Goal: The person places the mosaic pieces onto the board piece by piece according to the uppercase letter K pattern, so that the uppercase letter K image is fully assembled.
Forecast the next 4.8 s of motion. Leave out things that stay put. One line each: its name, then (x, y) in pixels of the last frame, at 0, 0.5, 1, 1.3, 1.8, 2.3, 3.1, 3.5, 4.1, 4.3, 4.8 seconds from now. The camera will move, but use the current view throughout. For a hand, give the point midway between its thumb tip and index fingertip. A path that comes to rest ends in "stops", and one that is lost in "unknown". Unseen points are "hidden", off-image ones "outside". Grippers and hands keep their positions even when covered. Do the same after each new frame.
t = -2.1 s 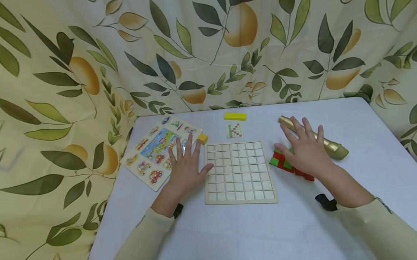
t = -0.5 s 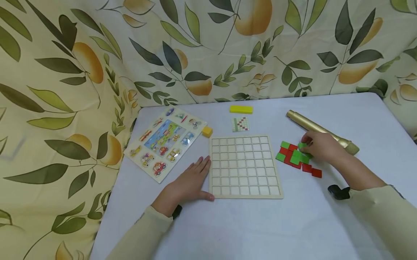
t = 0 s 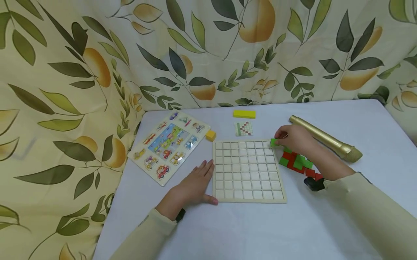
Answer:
green square mosaic tile: (274, 142) (244, 142) (228, 144) stops
green square mosaic tile: hidden (314, 160) (314, 160) (314, 160) (314, 160) (314, 160) (314, 160) (314, 160) (314, 158) (314, 158) (290, 149)
right hand: (282, 141) (253, 141) (237, 143) (234, 144) (234, 145) (245, 142) (304, 147) (318, 155) (320, 158) (320, 157) (298, 145)

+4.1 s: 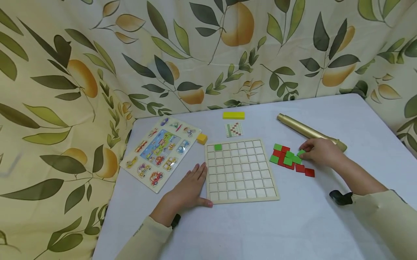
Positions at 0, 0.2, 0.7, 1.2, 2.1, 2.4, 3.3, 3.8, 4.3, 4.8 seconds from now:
green square mosaic tile: (301, 153) (301, 153) (278, 146) (248, 145) (218, 153) stops
right hand: (307, 153) (307, 152) (285, 142) (257, 143) (227, 151) (227, 151) (228, 151) (248, 146) (276, 146) (295, 151)

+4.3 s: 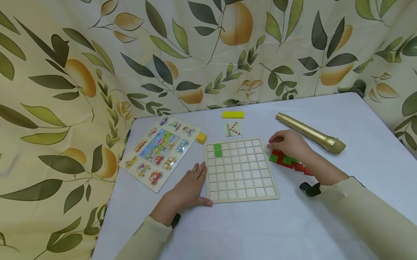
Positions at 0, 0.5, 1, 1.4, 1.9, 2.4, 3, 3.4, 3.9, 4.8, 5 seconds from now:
green square mosaic tile: (288, 154) (288, 154) (288, 153) (288, 153) (284, 149) (266, 148) (245, 150) (235, 151) (222, 156) (218, 160) (218, 160)
right hand: (275, 145) (294, 150) (295, 153) (295, 153) (290, 147) (274, 146) (253, 148) (244, 150) (232, 154) (227, 159) (227, 159)

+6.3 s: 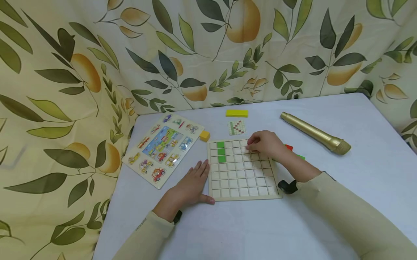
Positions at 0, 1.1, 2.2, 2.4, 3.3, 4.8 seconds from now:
green square mosaic tile: (302, 157) (302, 157) (299, 157) (300, 158) (273, 151) (227, 163)
right hand: (255, 146) (300, 150) (304, 158) (305, 156) (282, 149) (238, 161)

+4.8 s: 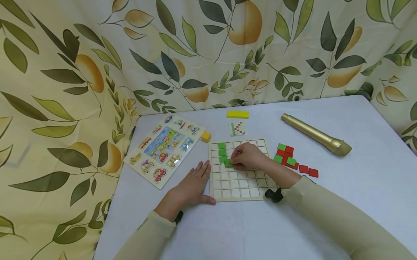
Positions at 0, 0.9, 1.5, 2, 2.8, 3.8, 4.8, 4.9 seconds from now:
green square mosaic tile: (291, 161) (291, 161) (291, 161) (291, 161) hidden (291, 161) (285, 159) (283, 158)
right hand: (239, 162) (234, 166) (234, 167) (240, 164) (276, 153) (299, 161) (294, 158) (292, 158)

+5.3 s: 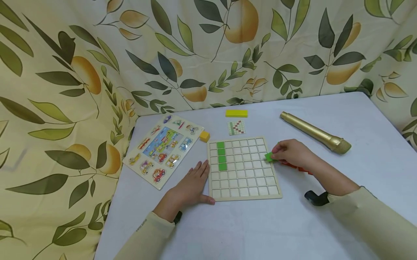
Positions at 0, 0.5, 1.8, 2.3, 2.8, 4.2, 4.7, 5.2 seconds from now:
green square mosaic tile: (269, 157) (255, 157) (226, 169) (223, 174) stops
right hand: (278, 156) (263, 156) (236, 168) (233, 172) (232, 174) (249, 160) (273, 150) (288, 146)

